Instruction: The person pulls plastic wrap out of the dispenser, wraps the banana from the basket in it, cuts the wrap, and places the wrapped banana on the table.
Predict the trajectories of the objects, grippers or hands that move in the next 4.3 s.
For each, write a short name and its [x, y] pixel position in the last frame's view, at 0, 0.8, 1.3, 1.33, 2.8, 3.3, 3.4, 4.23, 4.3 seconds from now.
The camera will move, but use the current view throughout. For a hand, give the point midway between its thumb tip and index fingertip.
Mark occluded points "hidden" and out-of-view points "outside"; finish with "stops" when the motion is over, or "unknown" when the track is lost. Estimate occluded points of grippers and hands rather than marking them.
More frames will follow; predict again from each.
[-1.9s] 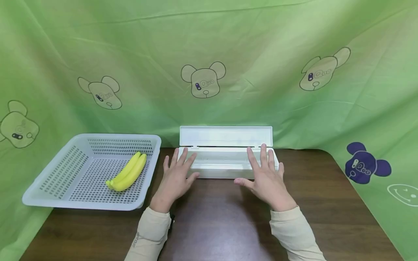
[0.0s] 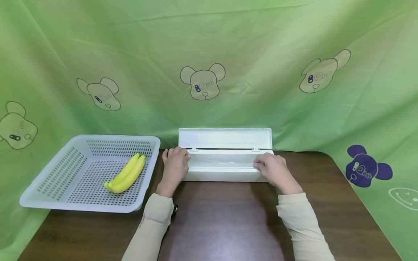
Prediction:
clear plastic wrap: [223, 160] [222, 158] [223, 159] [223, 159] [219, 154] [219, 150] [219, 149] [219, 143] [219, 144]
left hand: [200, 158] [201, 156] [203, 156] [203, 156] [198, 148] [197, 141] [197, 140] [195, 130] [195, 129]
right hand: [265, 165] [266, 155] [267, 157] [267, 157] [263, 150] [265, 143] [266, 142] [267, 130] [267, 130]

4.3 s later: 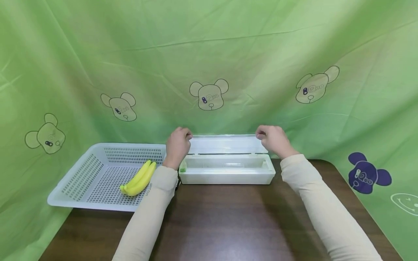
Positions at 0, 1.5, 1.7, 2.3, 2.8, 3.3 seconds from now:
clear plastic wrap: [224, 149] [225, 147] [225, 146] [225, 143] [225, 139] [224, 136]
left hand: [202, 136] [201, 131] [201, 130] [200, 125] [199, 119] [198, 114]
right hand: [269, 136] [271, 131] [272, 130] [273, 124] [274, 118] [274, 112]

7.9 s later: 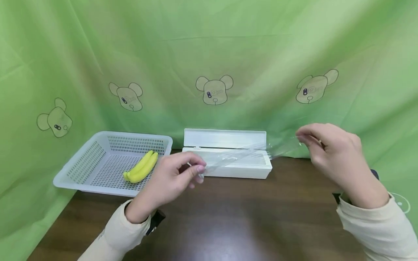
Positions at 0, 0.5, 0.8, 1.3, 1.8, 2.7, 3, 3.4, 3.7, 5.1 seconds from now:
clear plastic wrap: [240, 157] [232, 184] [232, 199] [229, 208] [228, 211] [228, 210] [227, 208] [226, 206] [226, 208] [226, 210]
left hand: [217, 171] [203, 215] [196, 235] [191, 248] [191, 255] [192, 251] [195, 246] [197, 240] [197, 243] [196, 188]
right hand: [307, 136] [316, 186] [310, 223] [301, 254] [285, 255] [285, 253] [280, 248] [270, 240] [269, 245] [271, 163]

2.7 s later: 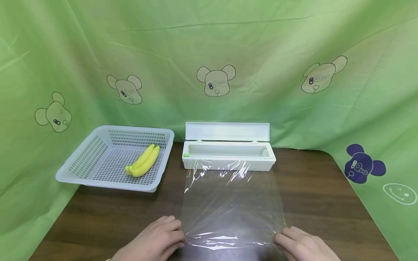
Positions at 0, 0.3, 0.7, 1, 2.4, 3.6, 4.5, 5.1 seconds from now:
left hand: [196, 245] [199, 240] [200, 234] [201, 236] [199, 183] [147, 157] [152, 145] [152, 160]
right hand: [290, 246] [285, 241] [275, 234] [273, 238] [275, 157] stops

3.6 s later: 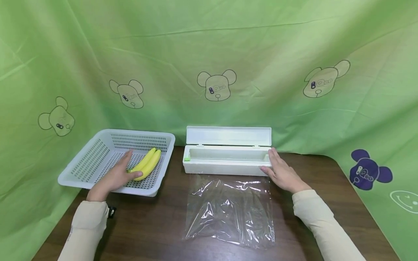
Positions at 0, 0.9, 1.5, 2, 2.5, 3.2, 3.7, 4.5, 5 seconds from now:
yellow banana bunch: [147, 165] [147, 165] [146, 161] [143, 162] [143, 160] [143, 151] [145, 148] [145, 146] [147, 145]
left hand: [148, 161] [153, 148] [153, 163] [143, 157] [144, 150] [143, 142] [145, 138] [143, 135] [146, 135]

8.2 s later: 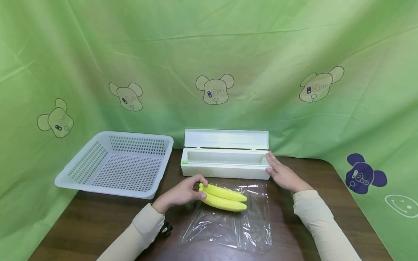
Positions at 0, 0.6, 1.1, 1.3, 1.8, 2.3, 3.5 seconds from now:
left hand: [218, 192] [219, 197] [217, 193] [212, 191] [202, 238] [197, 244] [193, 243]
right hand: [277, 161] [277, 160] [277, 160] [277, 160] [270, 237] [276, 253] [285, 249]

